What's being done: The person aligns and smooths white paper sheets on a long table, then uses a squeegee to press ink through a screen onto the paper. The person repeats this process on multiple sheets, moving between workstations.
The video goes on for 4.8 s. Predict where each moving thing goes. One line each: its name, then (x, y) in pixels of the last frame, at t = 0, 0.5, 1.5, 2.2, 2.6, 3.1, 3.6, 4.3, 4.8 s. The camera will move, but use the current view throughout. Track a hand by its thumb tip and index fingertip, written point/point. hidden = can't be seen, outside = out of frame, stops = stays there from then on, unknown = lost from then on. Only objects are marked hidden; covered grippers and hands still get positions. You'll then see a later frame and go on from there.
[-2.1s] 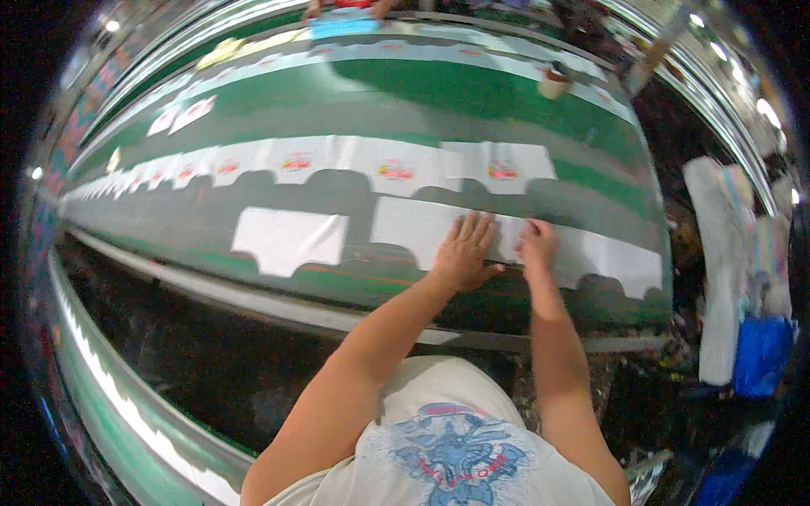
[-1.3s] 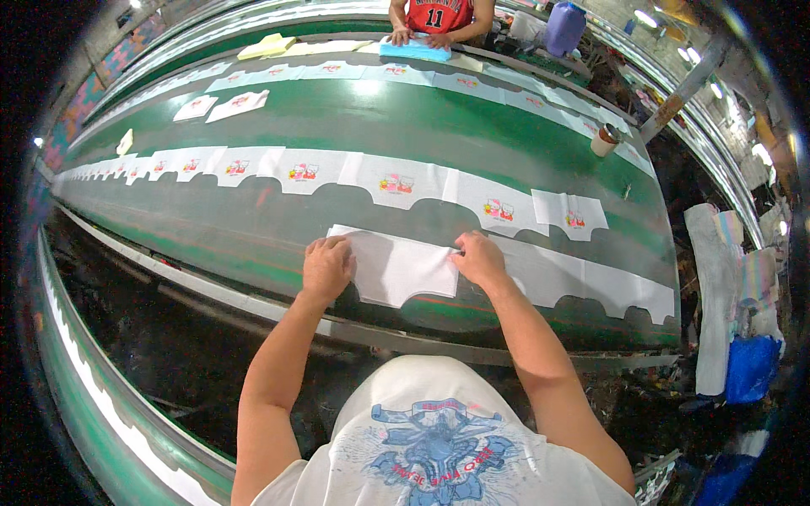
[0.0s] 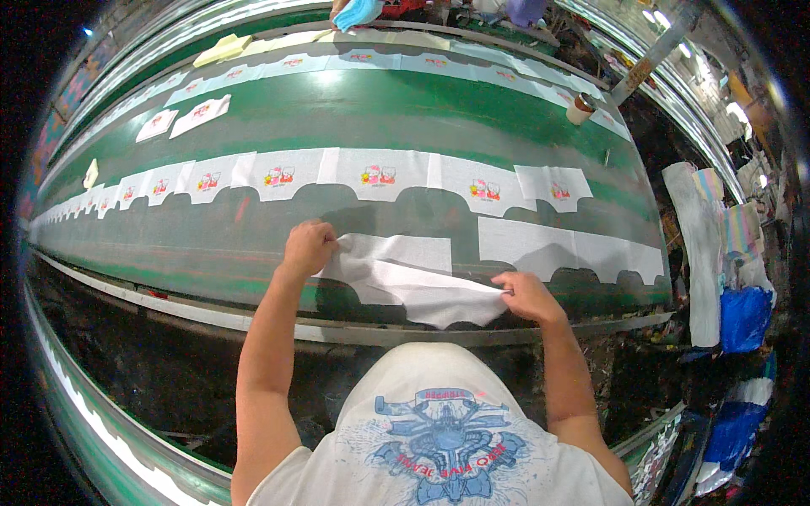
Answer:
white fabric cutout: (430, 293) (427, 292) (415, 242) (418, 271) (408, 242) (403, 238) (413, 234) (398, 236) (454, 238)
white fabric cutout: (392, 252) (287, 240) (289, 243) (289, 243) (289, 243) (289, 243) (289, 243) (289, 243) (298, 238)
left hand: (331, 241)/(330, 237) (343, 258)/(338, 222) (357, 222)/(349, 220) (385, 249)/(390, 231) (352, 226)/(348, 212) (346, 216)/(334, 202) (439, 253)/(416, 215) (465, 294)/(451, 251) (303, 266)/(282, 242)
right hand: (503, 294)/(501, 285) (463, 308)/(466, 306) (478, 229)/(480, 232) (466, 268)/(468, 264) (476, 231)/(478, 235) (474, 226)/(477, 232) (478, 224)/(480, 235) (484, 220)/(484, 229) (368, 226)/(376, 221)

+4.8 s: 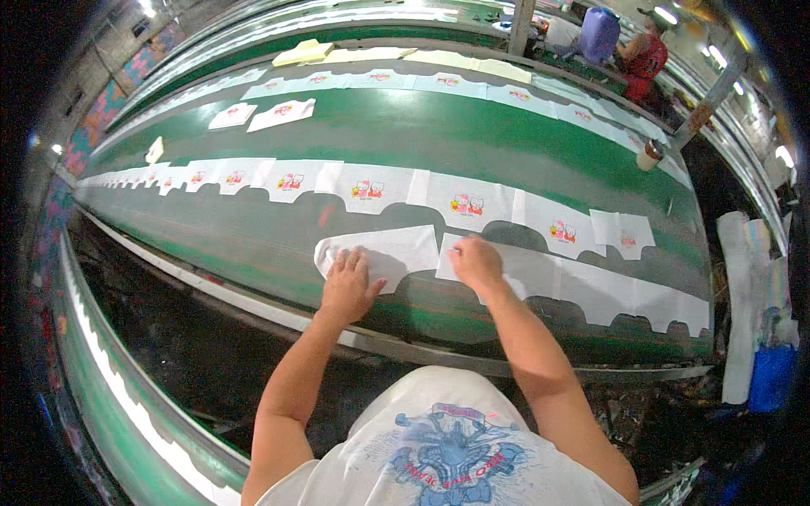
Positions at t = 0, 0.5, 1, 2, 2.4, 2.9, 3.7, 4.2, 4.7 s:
white fabric cutout: (380, 253) (356, 287) (364, 295) (396, 253) (399, 253) (394, 238) (394, 238) hidden hidden
left hand: (381, 281)/(362, 254) (348, 263)/(349, 245) (301, 257)/(301, 263) (331, 221)/(312, 194) (394, 276)/(383, 233) (452, 287)/(444, 242) (559, 278)/(566, 242) (671, 331)/(684, 307) (716, 343)/(726, 326)
right hand: (450, 252)/(457, 248) (365, 315)/(369, 307) (425, 295)/(429, 295) (444, 249)/(449, 249) (447, 249)/(450, 248) (474, 269)/(471, 264) (644, 467)/(646, 465) (697, 443)/(701, 439) (713, 431)/(714, 428)

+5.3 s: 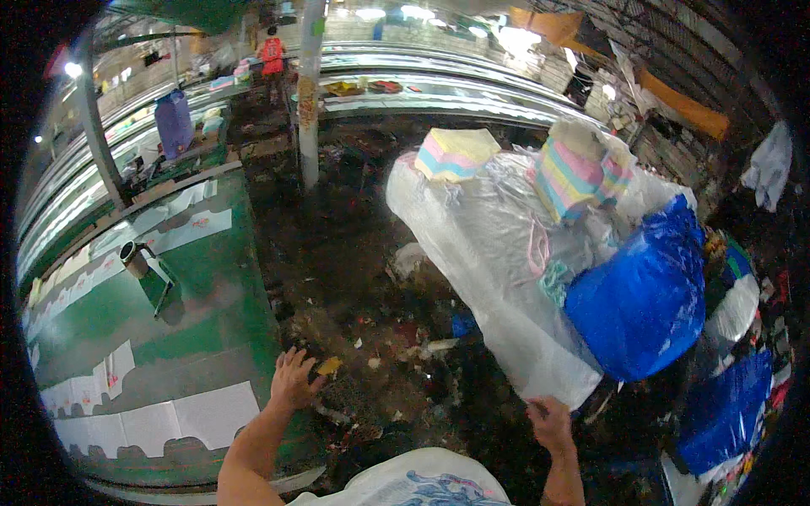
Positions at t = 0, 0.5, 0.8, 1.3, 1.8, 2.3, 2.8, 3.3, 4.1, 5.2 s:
left hand: (323, 379)/(313, 359) (319, 386)/(313, 372) (313, 363)/(310, 353) (307, 221)/(303, 208) (314, 175)/(313, 167) (329, 134)/(331, 129) (348, 114)/(348, 110) (345, 105)/(345, 101) (321, 110)/(318, 110) (318, 114)/(314, 113)
right hand: (531, 406)/(530, 399) (414, 299)/(410, 294) (367, 242)/(362, 240) (339, 154)/(336, 152) (338, 121)/(335, 120) (352, 110)/(353, 110) (363, 105)/(363, 104) (357, 108)/(357, 107) (361, 107)/(362, 107) (364, 109)/(362, 106)

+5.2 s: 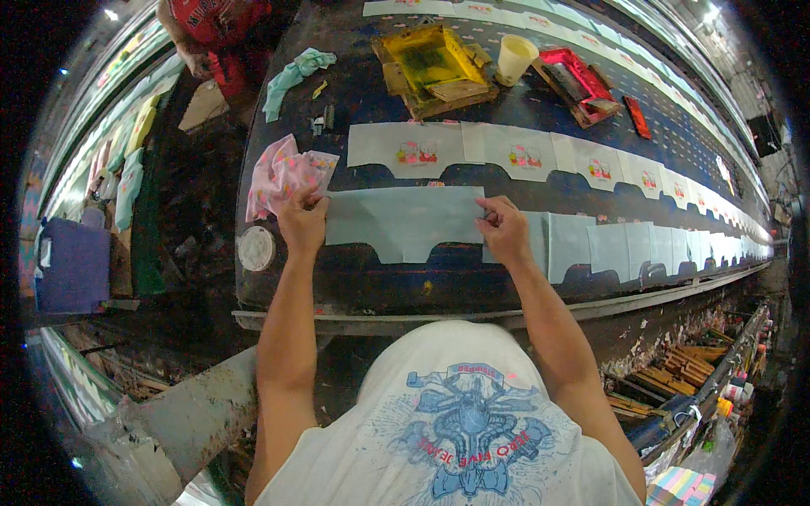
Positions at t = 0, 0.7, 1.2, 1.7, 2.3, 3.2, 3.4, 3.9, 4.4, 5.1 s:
light blue fabric cutout: (405, 220) (402, 212) (393, 206) (397, 208) (405, 212) (400, 208) (395, 211) (422, 186) (371, 233) (392, 206)
left hand: (325, 200)/(314, 187) (324, 194)/(312, 184) (314, 192)/(307, 185) (323, 191)/(315, 184) (331, 191)/(326, 187) (319, 184)/(310, 183) (326, 183)/(316, 183) (369, 212)/(368, 211) (311, 281)/(309, 275) (362, 269)/(336, 240)
right hand: (477, 221)/(478, 200) (474, 217)/(477, 196) (460, 205)/(461, 190) (464, 210)/(468, 189) (476, 202)/(479, 199) (469, 190)/(473, 186) (475, 194)/(479, 188) (468, 146)/(465, 130) (433, 148)/(426, 134) (486, 143)/(491, 133)

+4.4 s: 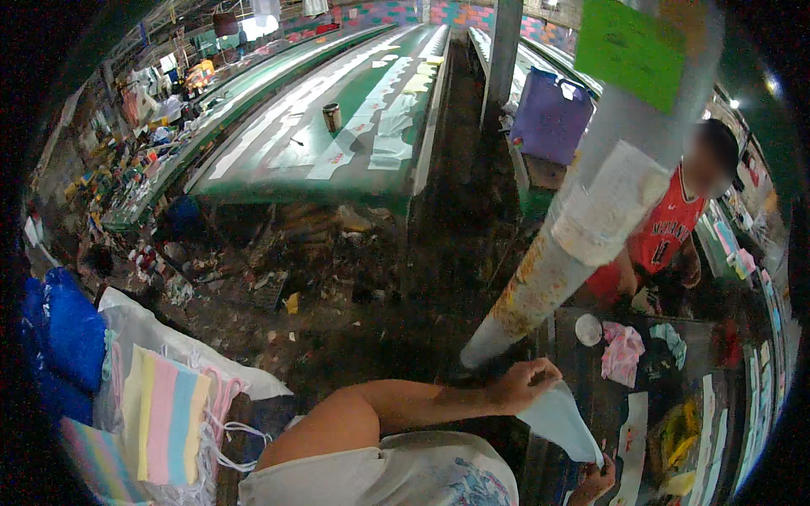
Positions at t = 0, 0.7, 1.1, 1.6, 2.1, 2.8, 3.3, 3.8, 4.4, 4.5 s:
light blue fabric cutout: (561, 423) (568, 436) (577, 431) stops
left hand: (554, 381)/(554, 378) (540, 416)/(561, 395) (515, 462)/(537, 458) outside outside outside unknown
right hand: (599, 462)/(608, 455) (590, 501)/(596, 504) (586, 490)/(594, 492) outside outside outside unknown

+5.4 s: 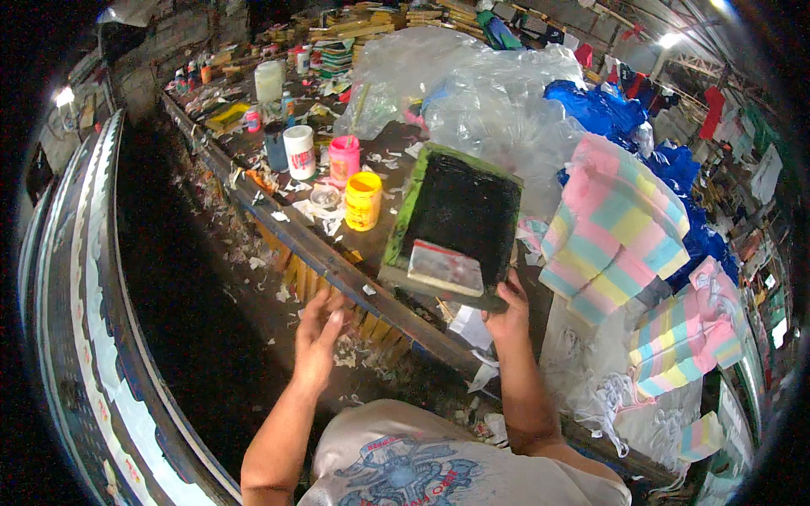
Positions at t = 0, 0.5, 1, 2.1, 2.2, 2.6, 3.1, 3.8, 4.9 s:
green-framed printing screen: (457, 225) (477, 267) (411, 298) (375, 450) (414, 486) outside outside stops
metal squeegee with red strip: (445, 268) (458, 327) (426, 372) (445, 400) (475, 430) (541, 460) (534, 471) stops
white paper scrap: hidden (537, 263) (495, 221) hidden hidden hidden hidden hidden hidden
light blue fabric cutout: hidden hidden hidden (339, 451) (339, 451) (339, 451) (339, 451) (352, 387) (294, 466)
left hand: (337, 316)/(328, 294) (392, 327)/(403, 311) (368, 411)/(359, 370) (434, 472)/outside (464, 490)/outside (550, 499)/outside outside (377, 439)/(365, 445) outside
right hand: (499, 285)/(497, 260) (548, 285)/(516, 272) (522, 239)/(499, 239) (375, 321)/(324, 346) (392, 362)/(345, 391) (466, 424)/(445, 460) (304, 434)/(298, 436) (310, 324)/(311, 334) (229, 422)/(225, 414)

